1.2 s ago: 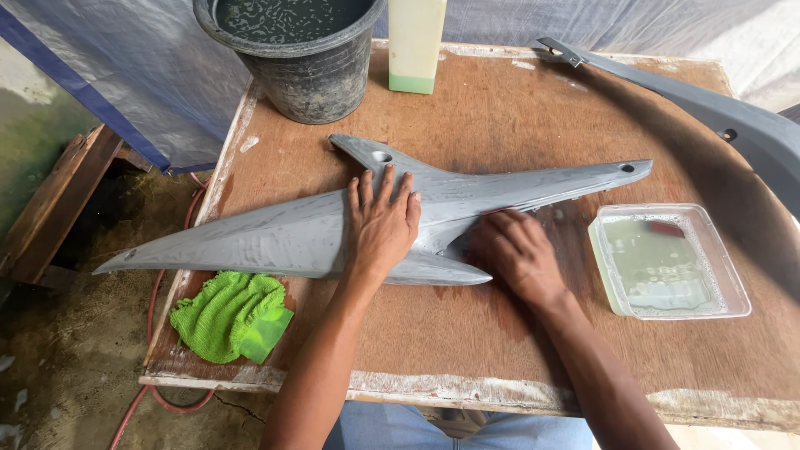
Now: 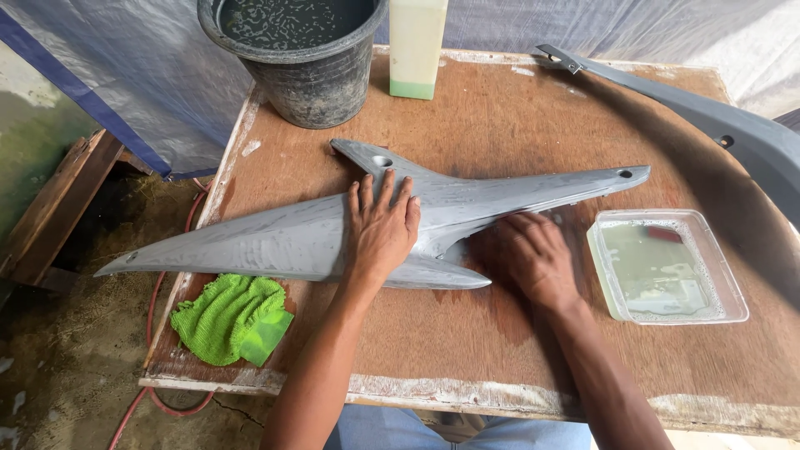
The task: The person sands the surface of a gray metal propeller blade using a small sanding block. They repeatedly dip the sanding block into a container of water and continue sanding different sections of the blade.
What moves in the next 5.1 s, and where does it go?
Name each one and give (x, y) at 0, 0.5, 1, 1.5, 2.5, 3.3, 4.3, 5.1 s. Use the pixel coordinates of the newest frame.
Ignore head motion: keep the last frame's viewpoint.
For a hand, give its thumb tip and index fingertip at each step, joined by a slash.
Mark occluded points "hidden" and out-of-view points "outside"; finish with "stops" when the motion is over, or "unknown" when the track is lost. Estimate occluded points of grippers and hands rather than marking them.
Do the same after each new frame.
small sanding block: hidden hidden hidden hidden hidden (650, 239) (451, 229) (476, 232)
left hand: (413, 200)/(407, 181) (413, 200)/(405, 181) (412, 200)/(404, 181) (413, 199)/(398, 180) (433, 241)/(394, 178) (423, 211)/(401, 178) (412, 206)/(399, 185) (411, 203)/(402, 185)
right hand: (507, 236)/(500, 224) (481, 242)/(473, 232) (481, 240)/(474, 228) (476, 240)/(465, 230) (598, 211)/(597, 200) (641, 243)/(637, 225) (450, 232)/(445, 211) (475, 233)/(477, 225)

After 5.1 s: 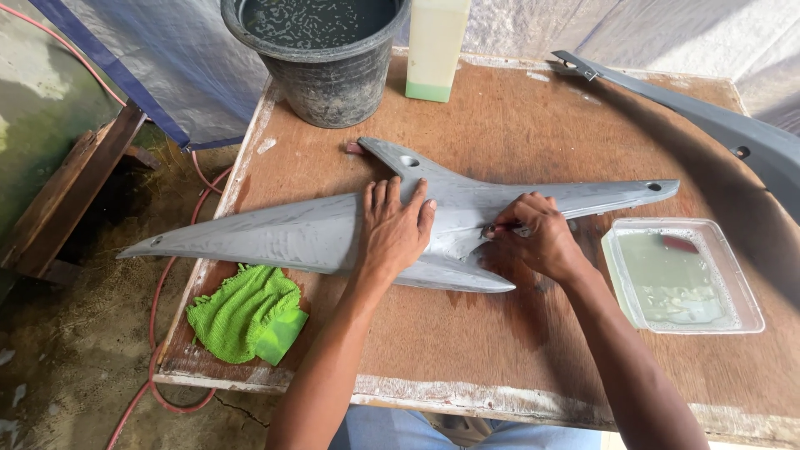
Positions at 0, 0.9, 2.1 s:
small sanding block: (496, 231) (471, 230) (507, 227)
right hand: (494, 232)/(497, 224) (470, 232)/(471, 223) (497, 228)/(504, 217)

